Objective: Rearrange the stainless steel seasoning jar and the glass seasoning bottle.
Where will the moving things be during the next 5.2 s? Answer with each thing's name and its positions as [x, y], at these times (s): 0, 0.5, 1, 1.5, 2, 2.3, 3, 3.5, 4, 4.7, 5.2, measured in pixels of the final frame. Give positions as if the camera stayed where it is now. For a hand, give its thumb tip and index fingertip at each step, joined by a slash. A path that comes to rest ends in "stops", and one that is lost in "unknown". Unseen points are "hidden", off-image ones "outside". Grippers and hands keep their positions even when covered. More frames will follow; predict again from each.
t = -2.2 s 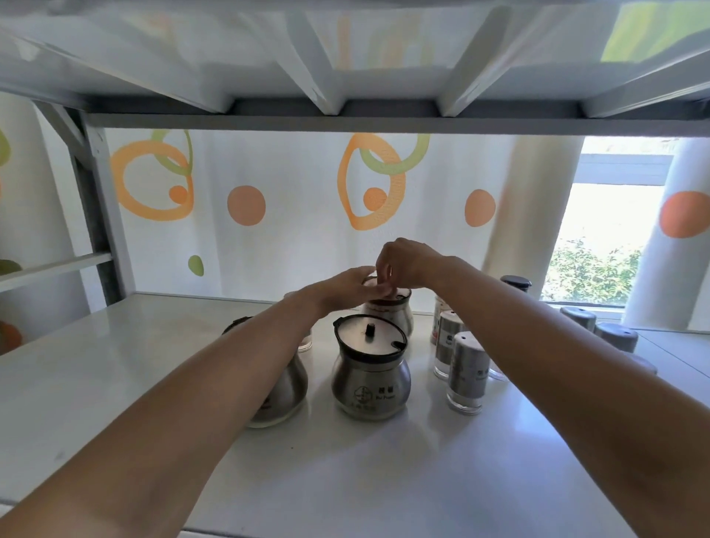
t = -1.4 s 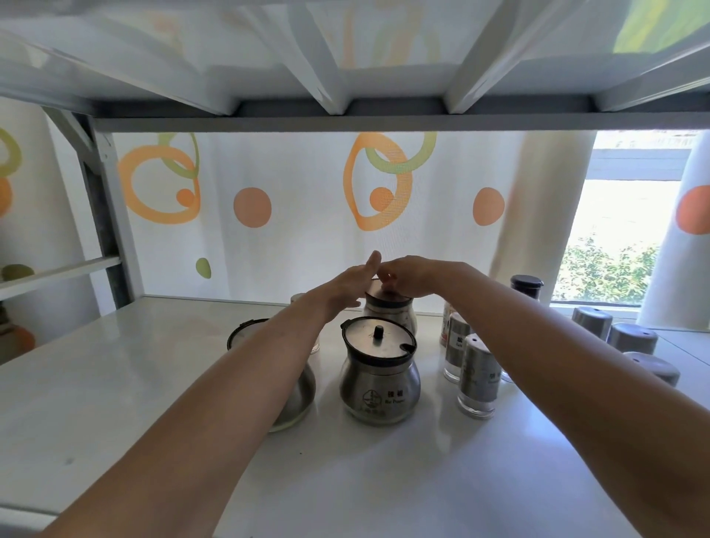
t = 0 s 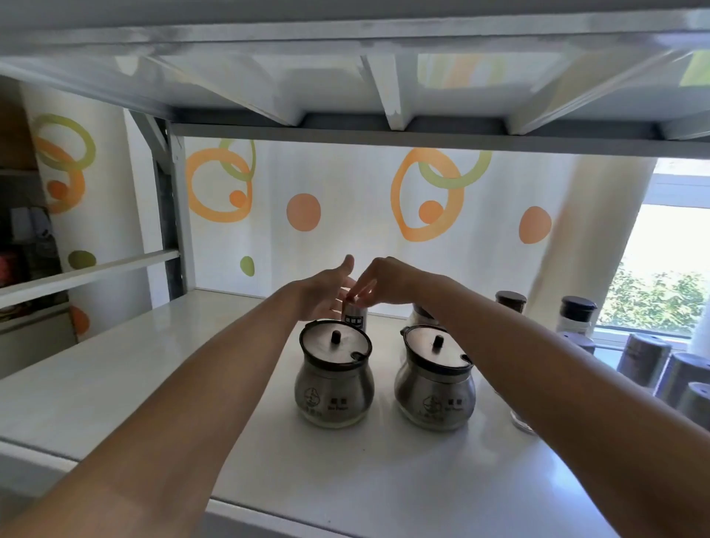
steel and glass shaker with black label: [355, 314] [360, 317] [365, 322] [371, 308] [379, 328] stops
steel and glass shaker: [521, 420] [521, 420] [521, 420] [521, 420] [521, 420] [521, 420] [546, 403] [529, 396] stops
steel and glass shaker: [513, 357] [513, 357] [513, 357] [513, 357] [513, 357] [513, 357] hidden hidden [532, 351] [535, 342] [549, 343]
left hand: [352, 257]/[368, 299] [351, 274]/[364, 308] [365, 315]/[366, 315] [369, 304]/[374, 292] [375, 326]/[374, 304] [413, 217]/[410, 228] [554, 278]/[571, 321] [514, 250]/[531, 288] [513, 275]/[505, 314] [504, 275]/[509, 315] [506, 281]/[518, 323]
right hand: [354, 306]/[345, 300] [358, 310]/[352, 303] [356, 309]/[359, 298] [372, 296]/[369, 269] [384, 313]/[378, 288] [485, 283]/[477, 277] [545, 380]/[540, 366] [541, 345]/[554, 343] [526, 348]/[517, 335] [517, 333]/[512, 324] [515, 338]/[526, 329]

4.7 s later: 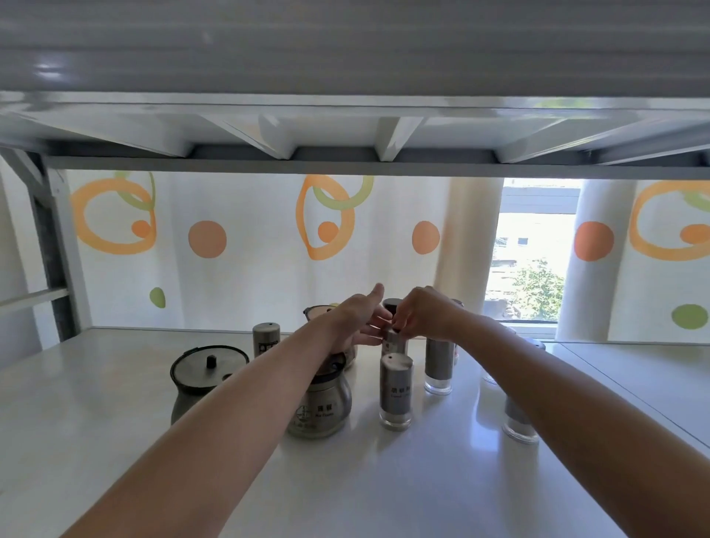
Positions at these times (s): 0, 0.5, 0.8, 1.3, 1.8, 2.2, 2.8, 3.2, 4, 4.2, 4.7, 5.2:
steel and glass shaker: [394, 342] [395, 342] [398, 342] [421, 356] stops
steel and glass shaker with gray label: [439, 365] [439, 365] [439, 365] [439, 365] [449, 367] [450, 369] [449, 374] [470, 387] stops
steel and glass shaker with black label: [520, 420] [520, 420] [520, 420] [520, 420] [520, 420] [520, 420] [520, 420] [520, 420] [515, 400] [514, 400] [506, 400] [507, 398]
left hand: [380, 285]/[392, 320] [382, 290]/[398, 327] [384, 291]/[399, 327] [418, 269]/[429, 308] [450, 303]/[447, 332] [455, 309]/[430, 345] [457, 318]/[433, 344] [477, 277]/[479, 308] [479, 346]/[513, 370] [480, 350]/[508, 370] [478, 351]/[510, 371] [475, 330]/[512, 352]
right hand: [395, 335]/[392, 328] [392, 341]/[396, 331] [400, 342]/[398, 333] [447, 346]/[430, 322] [443, 351]/[450, 339] [446, 354]/[445, 334] [430, 351]/[455, 340] [534, 356]/[520, 339] [506, 381]/[531, 354] [526, 383]/[510, 366] [502, 382]/[517, 371] [502, 362]/[516, 359]

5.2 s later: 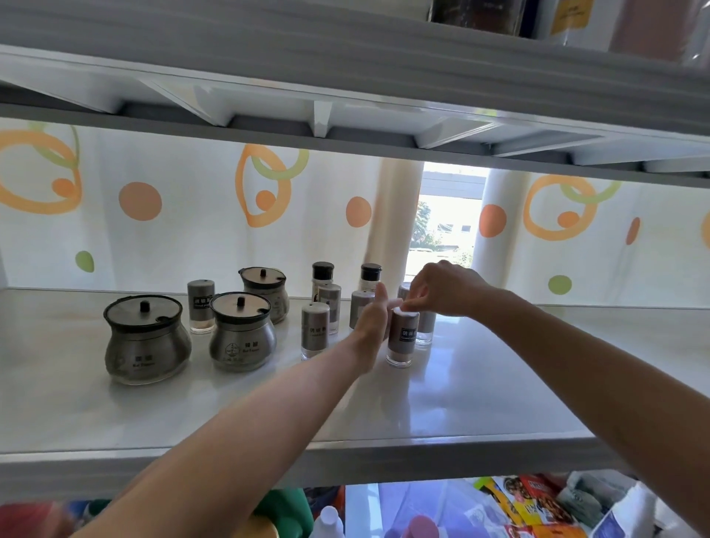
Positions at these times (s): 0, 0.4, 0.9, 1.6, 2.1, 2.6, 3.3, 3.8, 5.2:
left hand: [381, 283]/[412, 303] [389, 238]/[412, 263] [398, 248]/[415, 282] [399, 254]/[418, 293] [402, 258]/[421, 297] [402, 261]/[421, 303] [400, 243]/[410, 273] [410, 248]/[409, 277] [404, 254]/[394, 274]
right hand: [397, 306]/[410, 305] [434, 295]/[426, 283] [422, 301]/[420, 296] [424, 310]/[428, 303] [422, 310]/[427, 304] [427, 317]/[434, 306] [416, 289]/[418, 286] [396, 292]/[417, 287] [398, 292]/[398, 279]

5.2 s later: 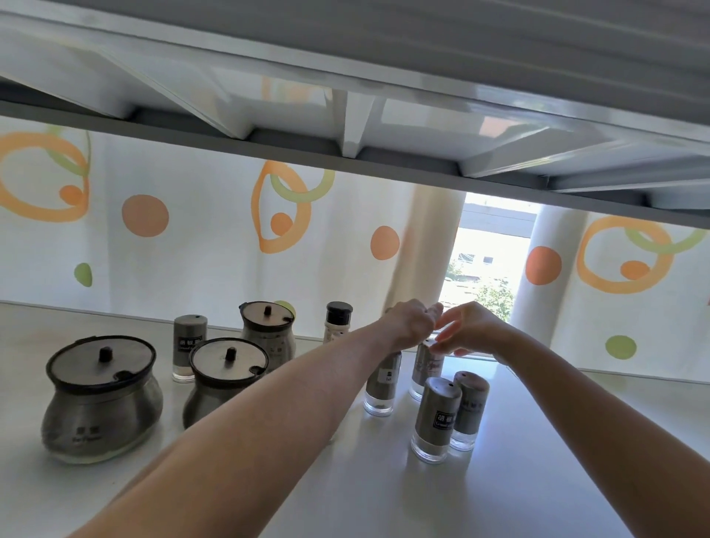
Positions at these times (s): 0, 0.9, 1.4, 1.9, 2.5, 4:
stainless steel seasoning jar: [102, 400] [102, 400] [102, 400] [102, 400] [102, 400] [169, 494]
left hand: [441, 304]/[425, 325] [438, 303]/[433, 342] [373, 280]/[358, 298] [229, 261]/[226, 271] [33, 305]/[109, 321] [131, 419]/[176, 452]
right hand: [429, 350]/[429, 333] [429, 353]/[431, 345] [386, 297]/[391, 312] [268, 278]/[287, 273] [111, 365]/[147, 316] [140, 518]/[173, 425]

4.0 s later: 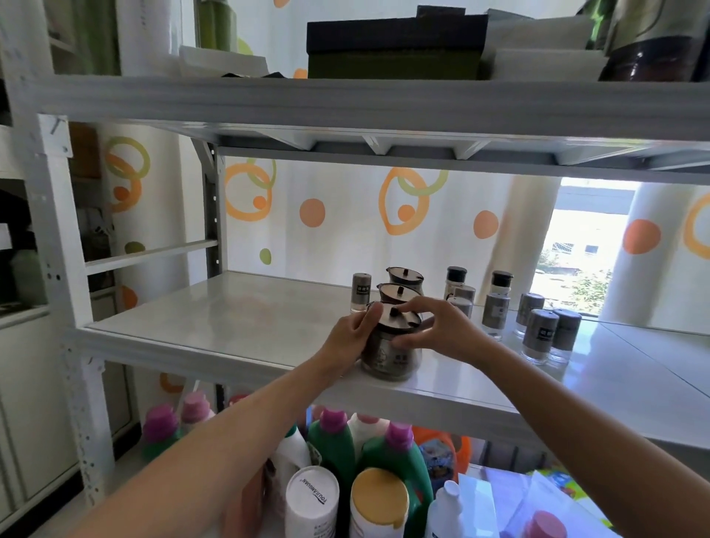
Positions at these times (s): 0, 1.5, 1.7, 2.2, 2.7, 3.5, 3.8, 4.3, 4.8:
steel and glass shaker with black label: [361, 292] [361, 292] [361, 292] [361, 292] [361, 292] [361, 292] [361, 292] [361, 277] [422, 225]
left hand: [385, 299]/[394, 325] [375, 292]/[372, 299] [376, 288]/[375, 293] [376, 265]/[393, 249] [376, 273]/[394, 269] [368, 279]/[386, 277] [356, 272]/[363, 255] [365, 278]/[360, 266] [422, 223]/[421, 206]
right hand: [390, 344]/[391, 312] [398, 292]/[387, 289] [396, 293]/[388, 289] [430, 273]/[417, 266] [430, 278]/[418, 277] [423, 283]/[412, 284] [417, 264]/[404, 266] [378, 273]/[382, 269] [419, 235]/[426, 232]

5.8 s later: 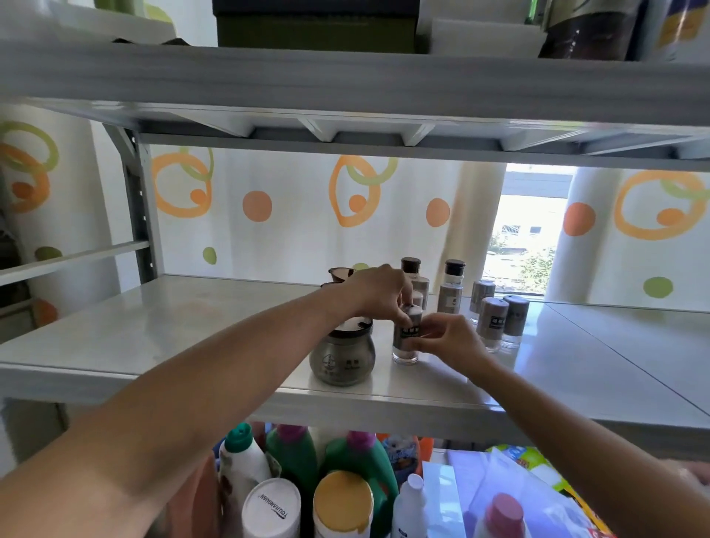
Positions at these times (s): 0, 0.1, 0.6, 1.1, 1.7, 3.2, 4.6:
steel and glass shaker with black label: [407, 335] [405, 333] [404, 335] [401, 353] stops
steel and glass shaker: [406, 308] [406, 308] [406, 308] [406, 308] [411, 306] [395, 318] [395, 318]
steel and glass shaker: [418, 291] [418, 291] [418, 291] [418, 291] [418, 291] [418, 291] [404, 292]
left hand: [411, 323]/[409, 305] [410, 321]/[408, 305] [402, 316]/[401, 312] [405, 337]/[397, 330] [410, 295]/[412, 280] [394, 288]/[399, 280] [395, 292]/[405, 277]
right hand: [403, 348]/[407, 331] [401, 346]/[405, 331] [399, 346]/[406, 331] [394, 369]/[406, 351] [411, 323]/[423, 310] [423, 337]/[417, 315] [405, 312]/[413, 292]

